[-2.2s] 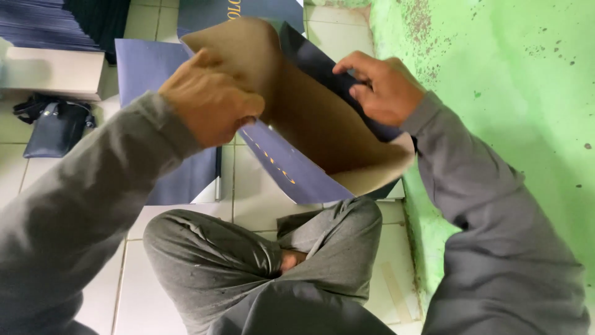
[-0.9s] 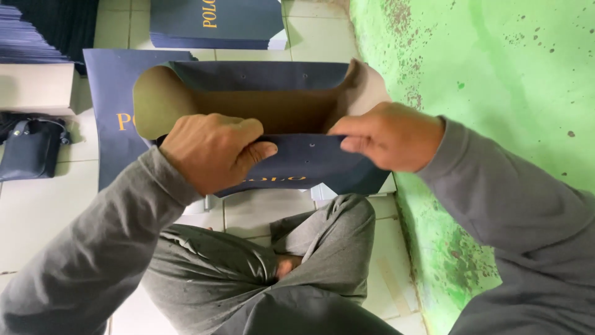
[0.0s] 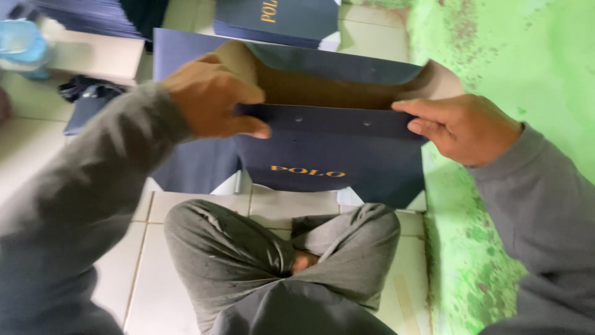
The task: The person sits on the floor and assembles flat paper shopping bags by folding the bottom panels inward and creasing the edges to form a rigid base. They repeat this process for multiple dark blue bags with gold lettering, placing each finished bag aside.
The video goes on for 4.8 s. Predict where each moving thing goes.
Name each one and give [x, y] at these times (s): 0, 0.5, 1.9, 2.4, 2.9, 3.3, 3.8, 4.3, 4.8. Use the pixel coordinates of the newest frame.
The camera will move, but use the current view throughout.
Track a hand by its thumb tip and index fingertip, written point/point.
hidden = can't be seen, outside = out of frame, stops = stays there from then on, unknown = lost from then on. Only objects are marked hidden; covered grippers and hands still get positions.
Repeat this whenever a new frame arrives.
navy POLO paper bag: [321, 126] [321, 130] [315, 118] [323, 115] [325, 110] [320, 112] [309, 108] [289, 111] [303, 109]
left hand: [261, 133]/[245, 111] [250, 135]/[236, 111] [272, 147]/[266, 120] [294, 144]/[294, 147] [329, 139]/[315, 151] [307, 108]/[288, 120] [303, 163]/[321, 162] [338, 203]/[343, 180] [307, 190]/[305, 187]
right hand: [418, 129]/[401, 107] [418, 131]/[406, 115] [380, 152]/[383, 128] [355, 144]/[362, 151] [342, 148]/[353, 145] [355, 159]/[370, 161] [456, 77]/[449, 59] [366, 105]/[373, 103] [389, 92]/[391, 78]

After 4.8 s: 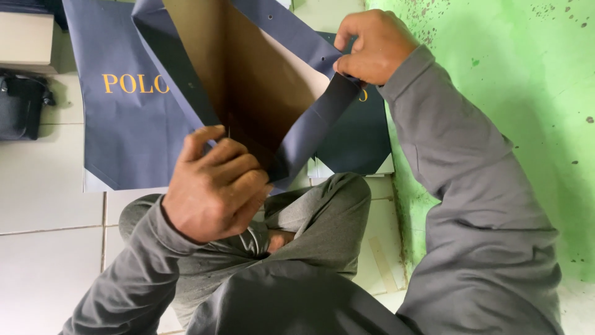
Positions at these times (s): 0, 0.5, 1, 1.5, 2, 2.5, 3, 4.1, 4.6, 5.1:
navy POLO paper bag: [251, 93] [248, 91] [242, 90] [241, 88] [247, 88] [263, 89] [244, 91] [260, 93] [262, 88] [281, 78]
left hand: [264, 183]/[261, 180] [256, 160]/[246, 149] [237, 166]/[256, 141] [201, 148]/[220, 129] [221, 154]/[212, 160] [257, 160]/[248, 165] [262, 167]/[245, 170] [245, 171]/[222, 181] [237, 173]/[227, 173] [267, 128]/[269, 113]
right hand: [344, 66]/[344, 51] [340, 82]/[341, 76] [331, 93]/[323, 89] [303, 152]/[308, 125] [306, 144]/[307, 135] [304, 149]/[309, 153] [292, 155]/[298, 155] [314, 138]/[309, 144] [337, 132]/[332, 121] [328, 147]/[331, 153]

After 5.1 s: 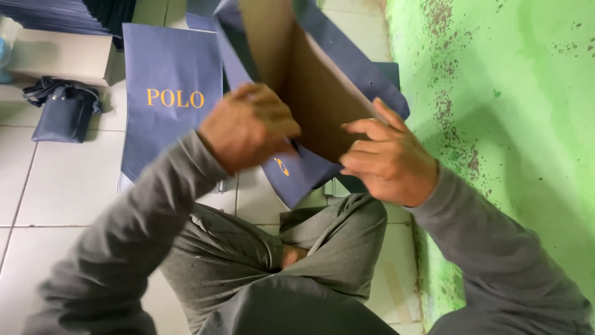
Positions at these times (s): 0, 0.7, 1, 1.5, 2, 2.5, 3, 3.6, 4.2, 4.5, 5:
navy POLO paper bag: [307, 98] [292, 122] [270, 129] [300, 117] [294, 107] [316, 108] [323, 113] [313, 104] [311, 105] [311, 106] [322, 97]
left hand: [291, 143]/[293, 129] [280, 109]/[266, 108] [201, 72]/[225, 70] [257, 193]/[267, 152] [265, 154]/[254, 124] [280, 192]/[273, 171] [272, 176]/[275, 177] [277, 164]/[300, 118] [286, 164]/[283, 142] [292, 165]/[268, 168] [316, 157]/[302, 157]
right hand: [347, 165]/[350, 170] [327, 114]/[304, 92] [317, 101]/[306, 114] [368, 67]/[358, 80] [384, 179]/[348, 139] [376, 187]/[349, 139] [349, 181]/[342, 178] [347, 178]/[359, 145] [347, 162]/[352, 158] [354, 148]/[354, 145] [336, 154]/[334, 155]

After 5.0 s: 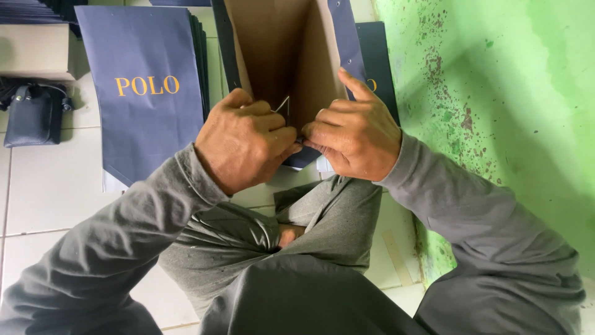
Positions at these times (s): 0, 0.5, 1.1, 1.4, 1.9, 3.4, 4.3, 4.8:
navy POLO paper bag: [290, 74] [283, 72] [290, 78] [284, 74] [265, 60] [266, 121] [266, 125] [260, 125]
left hand: [292, 140]/[277, 142] [280, 142]/[280, 146] [267, 135]/[245, 132] [247, 126]/[224, 100] [254, 125]/[241, 99] [199, 116]/[204, 103] [202, 97]/[209, 91] [256, 83]/[238, 86]
right hand: [313, 135]/[310, 136] [300, 138]/[312, 134] [339, 118]/[347, 117] [325, 115]/[338, 87] [280, 133]/[270, 110] [244, 85]/[261, 59] [324, 99]/[332, 84] [303, 86]/[305, 76]

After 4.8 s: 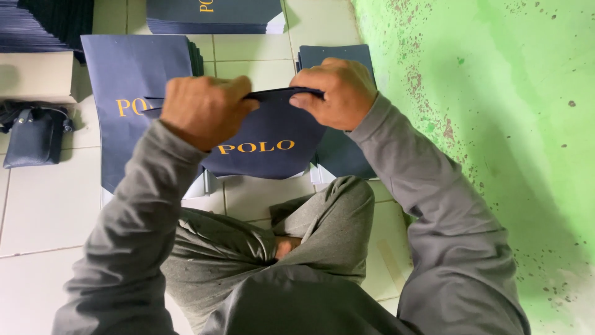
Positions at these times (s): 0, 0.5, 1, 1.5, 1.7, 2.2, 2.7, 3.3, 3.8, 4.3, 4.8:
navy POLO paper bag: [256, 135] [259, 139] [251, 141] [256, 142] [254, 143] [255, 151] [266, 152] [271, 139] [267, 131] [264, 131] [273, 134]
left hand: [251, 95]/[234, 98] [268, 93]/[258, 102] [296, 92]/[283, 95] [294, 97]/[278, 99] [293, 97]/[276, 96] [291, 104]/[274, 96] [317, 89]/[303, 95] [216, 110]/[166, 114] [209, 106]/[183, 101] [206, 127]/[205, 126] [231, 178]/[224, 182]
right hand: [295, 98]/[296, 88] [308, 86]/[317, 91] [293, 100]/[299, 81] [299, 109]/[303, 100] [306, 110]/[305, 105] [328, 91]/[312, 89] [344, 68]/[330, 94] [360, 64]/[348, 68] [312, 98]/[323, 82] [327, 101]/[329, 93] [307, 153]/[309, 148]

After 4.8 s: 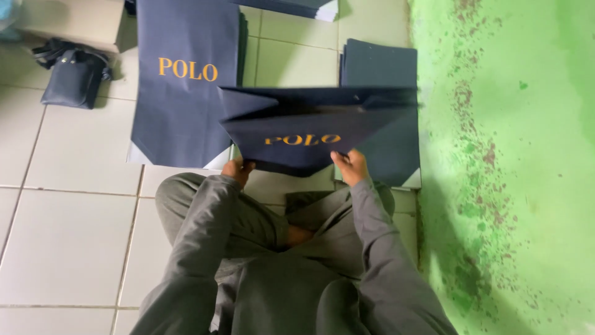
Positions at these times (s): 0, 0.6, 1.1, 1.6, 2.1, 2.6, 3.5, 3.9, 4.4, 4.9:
navy POLO paper bag: [307, 130] [266, 79] [147, 80] [158, 92] [159, 89] [272, 87] stops
navy POLO paper bag: [383, 126] [383, 126] [383, 126] [383, 126] [383, 126] [383, 126] [365, 115] [363, 120] [365, 118] [370, 108]
left hand: [255, 165]/[248, 168] [222, 140]/[216, 145] [121, 123]/[118, 119] [141, 141]/[134, 140] [140, 148]/[125, 143] [257, 175]/[254, 164] [343, 164]/[337, 153] [336, 165]/[330, 155] [333, 166]/[329, 157] [336, 152]/[328, 154]
right hand: [336, 155]/[338, 151] [307, 139]/[311, 132] [213, 116]/[214, 115] [225, 132]/[232, 122] [217, 145]/[229, 129] [304, 196]/[308, 185] [400, 183]/[412, 184] [395, 183]/[406, 186] [400, 176]/[403, 182] [418, 148]/[424, 147]

